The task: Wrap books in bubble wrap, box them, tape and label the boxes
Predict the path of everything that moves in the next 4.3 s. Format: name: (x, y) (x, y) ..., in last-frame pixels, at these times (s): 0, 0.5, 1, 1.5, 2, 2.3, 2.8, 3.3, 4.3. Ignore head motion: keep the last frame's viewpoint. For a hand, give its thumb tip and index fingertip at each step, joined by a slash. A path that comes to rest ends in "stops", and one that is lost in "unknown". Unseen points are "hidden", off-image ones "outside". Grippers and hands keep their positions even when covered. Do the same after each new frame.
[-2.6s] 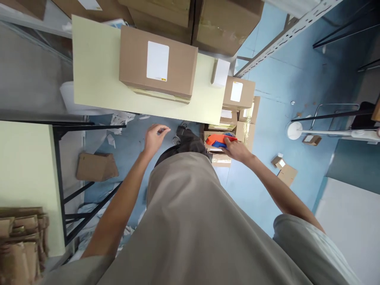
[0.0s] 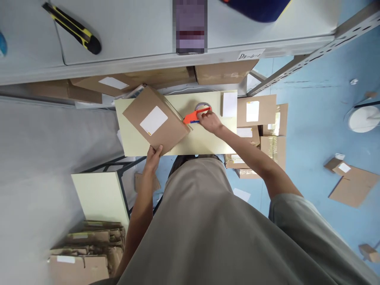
brown cardboard box with white label: (156, 120) (149, 130) (153, 129) (152, 135) (152, 136) (153, 134) (146, 137) (124, 156) (148, 133)
red-orange and blue tape dispenser with green roll: (198, 115) (174, 140) (199, 139) (192, 129) (199, 137) (197, 120) (191, 119) (132, 31) (124, 7)
left hand: (162, 146)/(158, 138) (148, 104)/(129, 101) (168, 114)/(150, 101) (175, 131)/(168, 113) (177, 146)/(180, 134) (180, 147)/(184, 136) (179, 143)/(183, 134) (104, 84)/(110, 79) (177, 145)/(172, 133)
right hand: (200, 121)/(200, 113) (179, 143)/(177, 141) (203, 143)/(200, 140) (197, 133)/(193, 129) (204, 140)/(200, 137) (200, 126)/(199, 120) (186, 129)/(186, 121) (129, 59)/(129, 32) (186, 135)/(186, 133)

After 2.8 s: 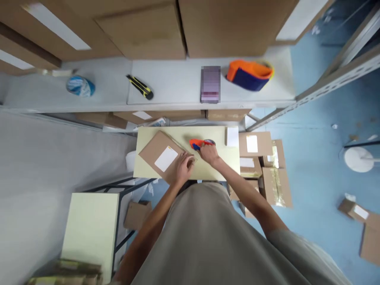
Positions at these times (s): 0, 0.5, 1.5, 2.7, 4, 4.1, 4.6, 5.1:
brown cardboard box with white label: (166, 156) (159, 165) (166, 154) (165, 155) (177, 146) (178, 141) (183, 149) (182, 149)
red-orange and blue tape dispenser with green roll: (202, 145) (176, 91) (172, 80) stops
left hand: (191, 164)/(195, 156) (163, 117)/(165, 115) (189, 165)/(185, 156) (154, 131)/(153, 137) (161, 154)/(158, 151) (164, 158)/(160, 154) (169, 169)/(160, 153) (197, 158)/(199, 141)
right hand: (198, 152)/(198, 146) (176, 105)/(178, 93) (196, 158)/(195, 157) (192, 154)/(188, 158) unknown

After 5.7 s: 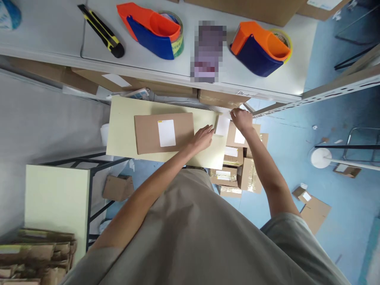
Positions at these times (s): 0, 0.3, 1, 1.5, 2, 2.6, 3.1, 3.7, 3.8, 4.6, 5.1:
white adhesive label: (224, 122) (226, 116) (230, 117) (227, 115) (237, 115) (182, 137) (144, 141) (95, 152) (95, 151) (103, 150) (126, 143)
left hand: (208, 138)/(215, 130) (215, 130)/(220, 121) (220, 132)/(223, 122) (223, 130)/(223, 121) (222, 132)/(222, 119) (170, 152)/(171, 152) (134, 160)/(140, 159) (112, 160)/(114, 161) (110, 160)/(114, 161) unknown
right hand: (231, 114)/(231, 115) (233, 104)/(233, 105) (240, 109)/(240, 113) (232, 110)/(231, 108) (243, 123)/(240, 123) (197, 128)/(199, 131) (162, 130)/(170, 134) (102, 164)/(111, 160) (102, 161)/(109, 160) (111, 152)/(124, 155) (129, 155)/(130, 154)

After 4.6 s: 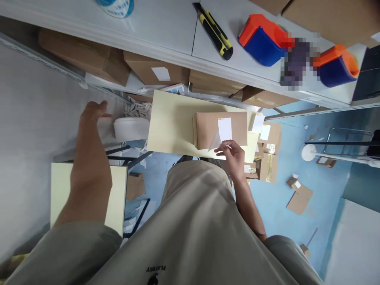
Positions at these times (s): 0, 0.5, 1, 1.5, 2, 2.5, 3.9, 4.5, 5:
orange and navy tape dispenser with yellow roll: (336, 66) (336, 66) (336, 66) (336, 66) (336, 66) (336, 66) (335, 66) (344, 55) (192, 22)
white adhesive label: (215, 142) (219, 136) (229, 135) (226, 132) stops
right hand: (222, 144)/(222, 147) (218, 148)/(216, 146) (238, 138)/(232, 140) (236, 129)/(234, 132) (231, 127)/(229, 129) (231, 128)/(230, 123) (341, 77)/(355, 61) (349, 61)/(356, 54) (213, 39)/(210, 18)

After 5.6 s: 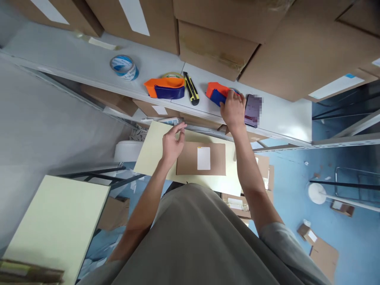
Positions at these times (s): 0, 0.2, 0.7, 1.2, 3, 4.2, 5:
brown cardboard box with white label: (201, 158) (201, 158) (201, 158) (204, 159) (265, 187) hidden hidden
red-orange and blue tape dispenser with green roll: (222, 95) (227, 97) (290, 115) (294, 121) hidden hidden hidden
white adhesive label: (204, 158) (204, 158) (204, 158) (206, 154) (265, 184) hidden hidden
left hand: (183, 131)/(188, 126) (192, 137)/(196, 131) (180, 157)/(177, 150) (179, 172)/(178, 168) (249, 191)/(245, 196) outside/(49, 279) outside
right hand: (217, 100)/(223, 91) (228, 105)/(230, 98) (287, 127)/(291, 120) (234, 177)/(228, 169) (284, 198)/(282, 201) (62, 257)/(75, 245) outside/(2, 283)

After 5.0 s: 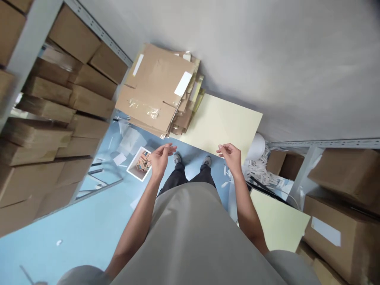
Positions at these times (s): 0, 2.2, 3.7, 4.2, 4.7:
white foam box of books: (141, 164) (144, 158) (237, 109) (233, 103) (231, 100)
right hand: (219, 146)/(220, 150) (163, 156)/(165, 156) (262, 136)/(270, 134) (263, 128)/(265, 132) (264, 129)/(272, 130)

